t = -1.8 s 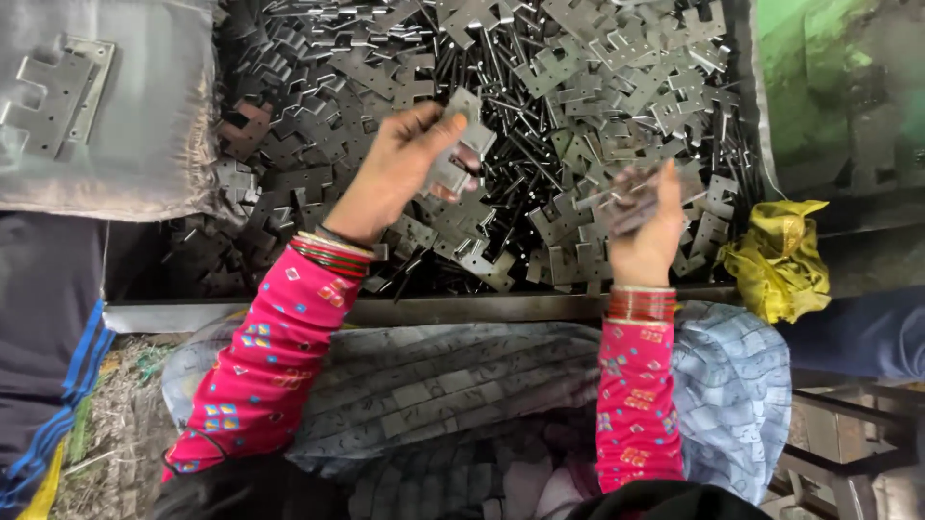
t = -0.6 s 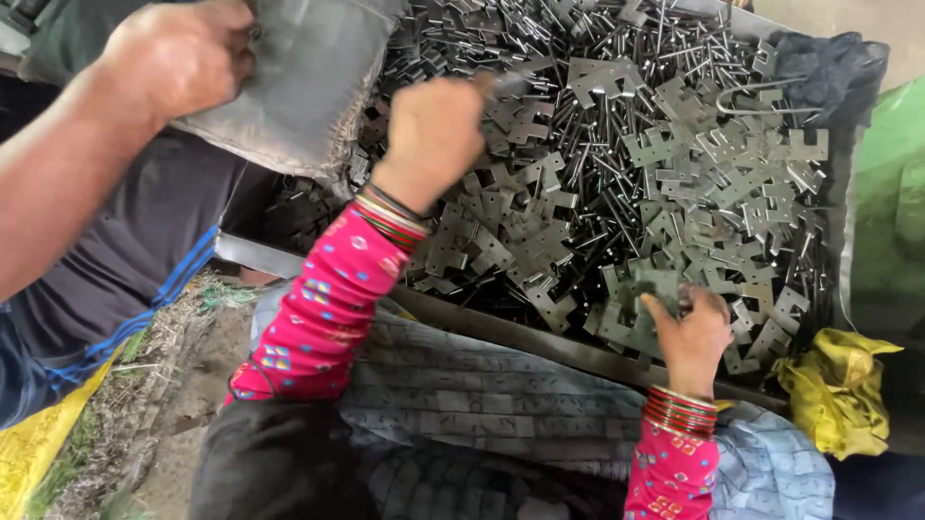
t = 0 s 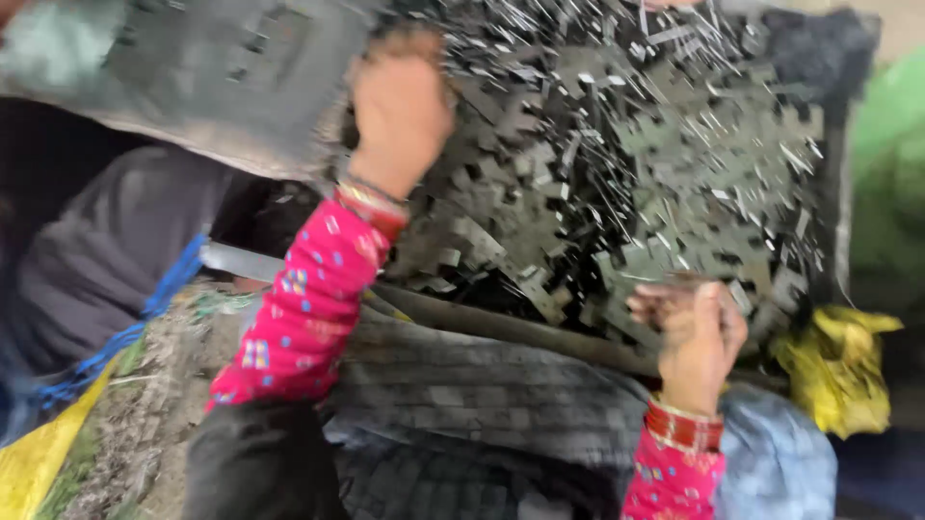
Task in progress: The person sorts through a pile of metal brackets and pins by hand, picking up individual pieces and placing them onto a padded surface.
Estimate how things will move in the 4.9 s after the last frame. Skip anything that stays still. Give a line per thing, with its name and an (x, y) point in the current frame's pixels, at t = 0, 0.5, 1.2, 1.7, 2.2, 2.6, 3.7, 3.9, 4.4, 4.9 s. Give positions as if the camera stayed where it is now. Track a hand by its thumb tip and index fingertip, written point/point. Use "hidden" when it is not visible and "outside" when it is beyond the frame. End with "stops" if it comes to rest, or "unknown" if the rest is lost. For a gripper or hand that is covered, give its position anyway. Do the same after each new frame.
notched steel hinge leaf: (673, 285) (733, 308) (594, 228) (612, 238) (631, 249) (362, 13) (324, 21) stops
notched steel hinge leaf: hidden (539, 198) (559, 228) (552, 169) (601, 256) (364, 13) (340, 31) stops
notched steel hinge leaf: hidden hidden hidden hidden hidden hidden (643, 296) (624, 303) (692, 301) (654, 189)
notched steel hinge leaf: hidden hidden hidden hidden hidden hidden hidden (531, 196) (549, 208) (564, 154)
left hand: (422, 92)/(411, 57) (538, 243)/(539, 231) (550, 240)/(546, 232) (559, 159)/(562, 151) (617, 279)/(612, 246) (399, 66)/(398, 67) (544, 248)/(544, 220) (526, 230)/(527, 210) (545, 223)/(534, 203) (563, 142)/(556, 155)
right hand: (699, 284)/(684, 277) (737, 290)/(717, 275) (582, 244)/(616, 235) (709, 201)/(704, 206) (682, 262)/(671, 253) (607, 284)/(638, 256) (636, 292)/(649, 276) (611, 315)/(638, 288) (739, 280)/(735, 278) (634, 183)/(654, 174)

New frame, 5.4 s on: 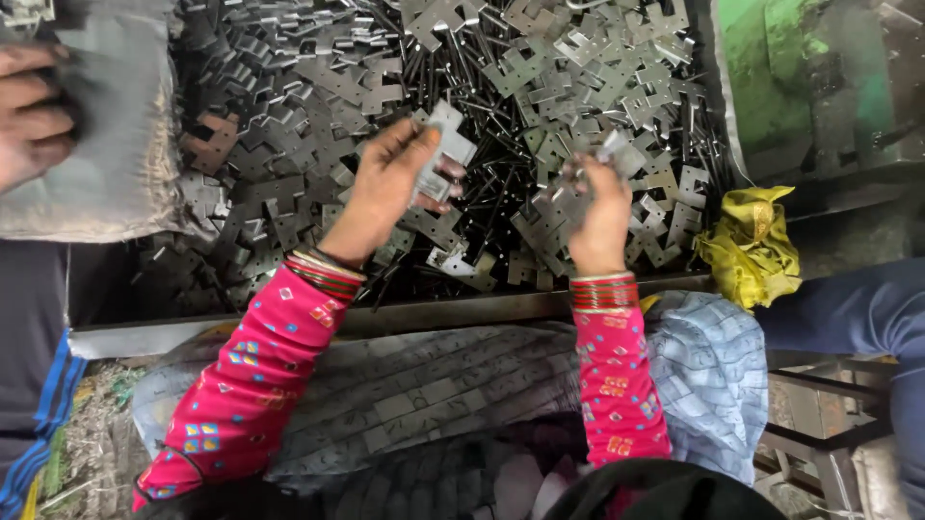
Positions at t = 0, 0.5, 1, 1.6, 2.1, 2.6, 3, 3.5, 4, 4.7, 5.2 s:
notched steel hinge leaf: (585, 170) (518, 236) outside (13, 96) (13, 96) hidden hidden hidden hidden hidden hidden
notched steel hinge leaf: (444, 152) (500, 211) outside (42, 92) (42, 92) hidden hidden hidden hidden hidden hidden
notched steel hinge leaf: hidden hidden (614, 199) (586, 175) (651, 241) (484, 220) (597, 208) (512, 226) (230, 49) (14, 122) (14, 122)
notched steel hinge leaf: hidden hidden hidden hidden (426, 190) (447, 165) (416, 139) (495, 212) (235, 47) (50, 127) (50, 127)
notched steel hinge leaf: hidden hidden hidden hidden hidden hidden hidden hidden (577, 205) (560, 220) (576, 251)
left hand: (436, 132)/(447, 141) (480, 238)/(484, 205) (85, 43)/(75, 34) (394, 164)/(379, 155) (444, 227)/(447, 214) (463, 187)/(446, 150) (411, 110)/(435, 120) (486, 254)/(487, 197) (210, 110)/(207, 105) (403, 190)/(406, 179) (450, 257)/(454, 248)
right hand: (586, 160)/(589, 154) (516, 227)/(499, 215) (587, 195)/(615, 205) (602, 191)/(613, 190) (711, 203)/(643, 182) (476, 234)/(491, 228) (594, 190)/(591, 192) (523, 215)/(506, 205) (555, 207)/(575, 199) (589, 206)/(604, 210) (609, 204)/(588, 220)

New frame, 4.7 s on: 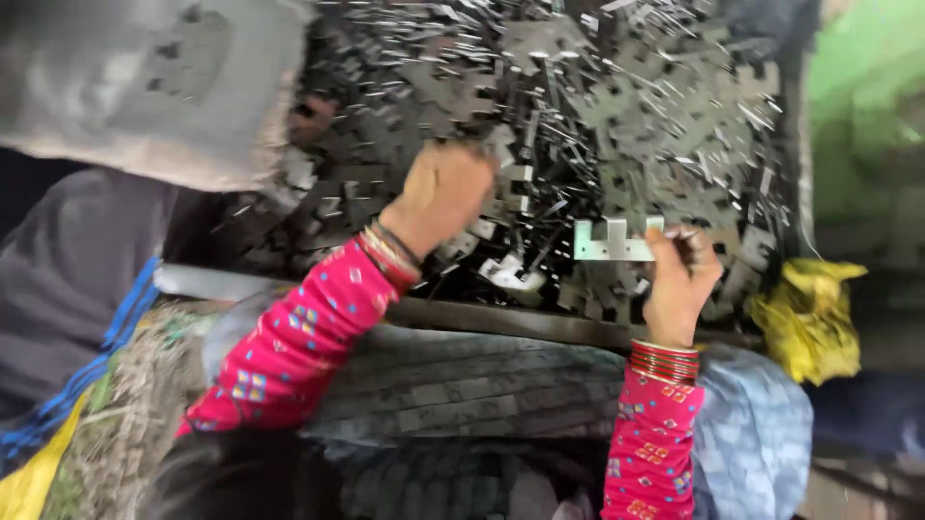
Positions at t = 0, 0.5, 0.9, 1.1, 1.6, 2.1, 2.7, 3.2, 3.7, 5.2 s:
notched steel hinge leaf: (619, 241) (632, 272) (562, 266) (559, 261) (558, 263) (552, 265) (553, 265) (609, 248) (573, 258) (92, 30)
notched steel hinge leaf: hidden (496, 214) (513, 223) (524, 199) (519, 209) (516, 206) (520, 207) (523, 190) (561, 256) (100, 24)
left hand: (477, 182)/(481, 173) (503, 257)/(508, 249) (534, 231)/(521, 215) (537, 206)/(527, 192) (516, 215)/(528, 177) (507, 198)/(521, 174) (508, 202)/(513, 191) (517, 180)/(521, 179) (570, 287)/(563, 230) (96, 53)/(76, 19)
right hand: (652, 232)/(665, 239) (675, 231)/(650, 243) (561, 280)/(563, 262) (564, 277)/(561, 258) (573, 282)/(563, 266) (566, 288)/(556, 262) (548, 269)/(555, 263) (591, 236)/(593, 232) (591, 235)/(566, 236) (605, 246)/(625, 239)

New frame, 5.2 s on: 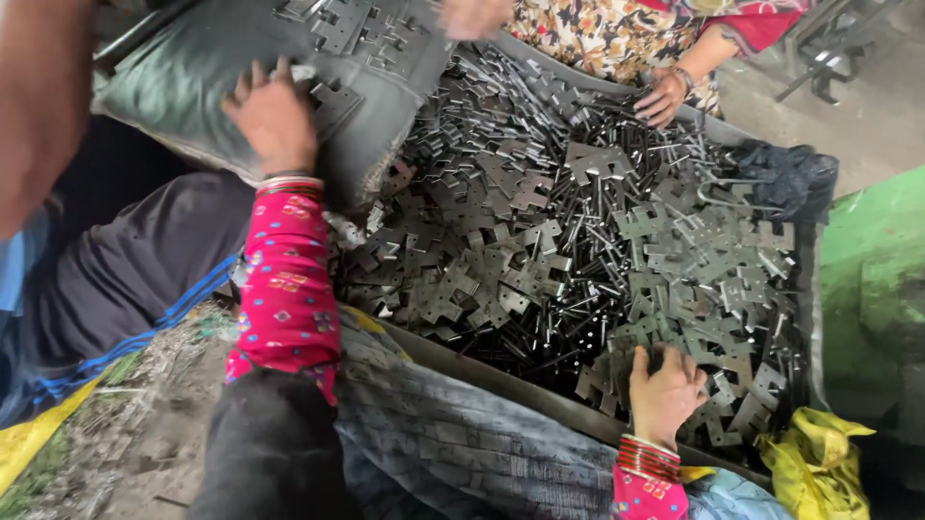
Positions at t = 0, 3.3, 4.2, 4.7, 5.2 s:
notched steel hinge leaf: (658, 361) (699, 411) (665, 402) hidden hidden
notched steel hinge leaf: hidden (588, 306) (615, 320) (625, 307) (650, 307)
left hand: (289, 93)/(287, 68) (579, 320)/(579, 308) (591, 334)/(599, 320) (600, 328)/(609, 319) (628, 329)/(634, 316)
right hand: (640, 352)/(660, 350) (689, 402)/(691, 396) (630, 398)/(666, 396) unknown

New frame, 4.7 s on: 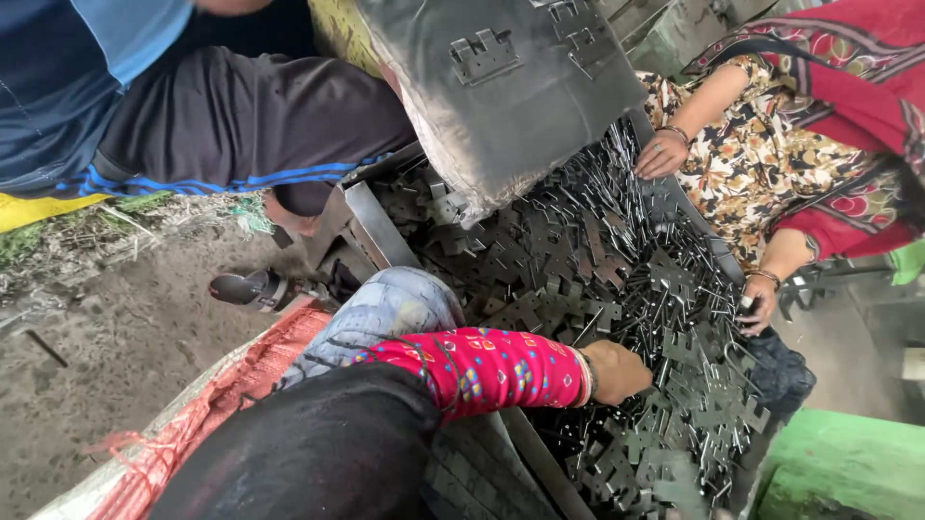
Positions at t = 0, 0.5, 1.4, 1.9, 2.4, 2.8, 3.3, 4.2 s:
notched steel hinge leaf: hidden hidden (671, 469) (729, 255) (535, 60) stops
notched steel hinge leaf: (646, 384) (671, 398) (659, 458) (729, 255) (541, 76) stops
notched steel hinge leaf: hidden hidden hidden hidden hidden (634, 444) (647, 435) outside
notched steel hinge leaf: hidden hidden hidden hidden hidden hidden (616, 261) (675, 330)
left hand: (619, 389)/(628, 386) (647, 405)/(655, 397) (655, 485)/(651, 454) (692, 277)/(713, 259) (622, 104)/(627, 67) (602, 315)/(602, 311) (595, 281)/(608, 271) (706, 314)/(683, 336)

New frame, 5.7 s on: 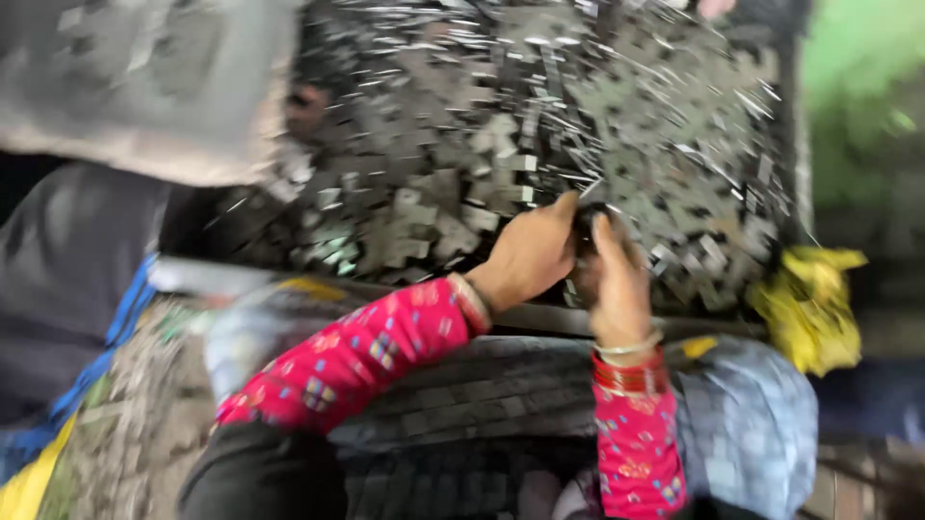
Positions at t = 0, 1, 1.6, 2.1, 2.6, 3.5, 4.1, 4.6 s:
notched steel hinge leaf: (593, 228) (150, 39) (158, 49) (158, 49) (158, 49) (158, 49) (158, 49) hidden
notched steel hinge leaf: (581, 205) (169, 35) (184, 56) (184, 56) (184, 56) (184, 56) (184, 56) hidden
notched steel hinge leaf: hidden (578, 284) (666, 268) (569, 255) (611, 252) (608, 230) (590, 270) (594, 260)
notched steel hinge leaf: hidden hidden (488, 150) (503, 147) (491, 103) (550, 208) (525, 138) (201, 47)
left hand: (568, 238)/(567, 206) outside (504, 208)/(500, 187) (524, 143)/(517, 135) (493, 100)/(491, 72) (541, 211)/(555, 194) (492, 170)/(507, 134) outside
right hand: (601, 222)/(582, 210) (563, 271)/(573, 271) (688, 275)/(684, 271) (556, 255)/(573, 255) (593, 242)/(602, 243) (583, 245)/(610, 221) (585, 267)/(592, 251) (577, 267)/(588, 254)

